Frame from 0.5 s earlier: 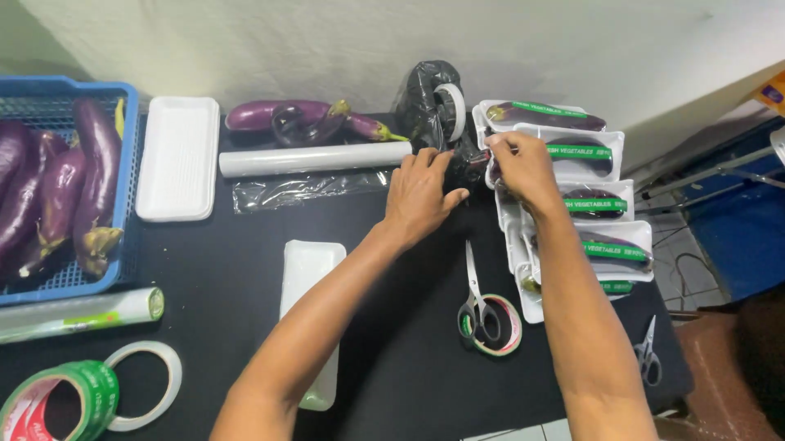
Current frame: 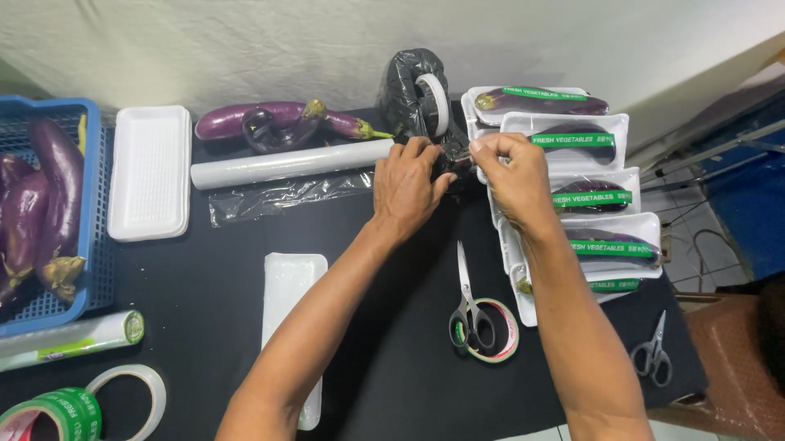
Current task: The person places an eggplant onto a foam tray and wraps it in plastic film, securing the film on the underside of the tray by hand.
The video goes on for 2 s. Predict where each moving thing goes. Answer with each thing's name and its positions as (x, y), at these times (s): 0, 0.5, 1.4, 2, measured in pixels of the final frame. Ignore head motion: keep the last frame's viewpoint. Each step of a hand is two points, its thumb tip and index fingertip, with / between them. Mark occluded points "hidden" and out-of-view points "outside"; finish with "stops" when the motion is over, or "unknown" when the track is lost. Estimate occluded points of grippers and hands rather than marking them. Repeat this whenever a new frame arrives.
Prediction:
left hand: (450, 177)/(438, 155) (465, 152)/(438, 148) (337, 281)/(322, 257) (336, 278)/(320, 255)
right hand: (471, 145)/(472, 156) (472, 171)/(472, 176) (278, 432)/(277, 426) (288, 413)/(288, 410)

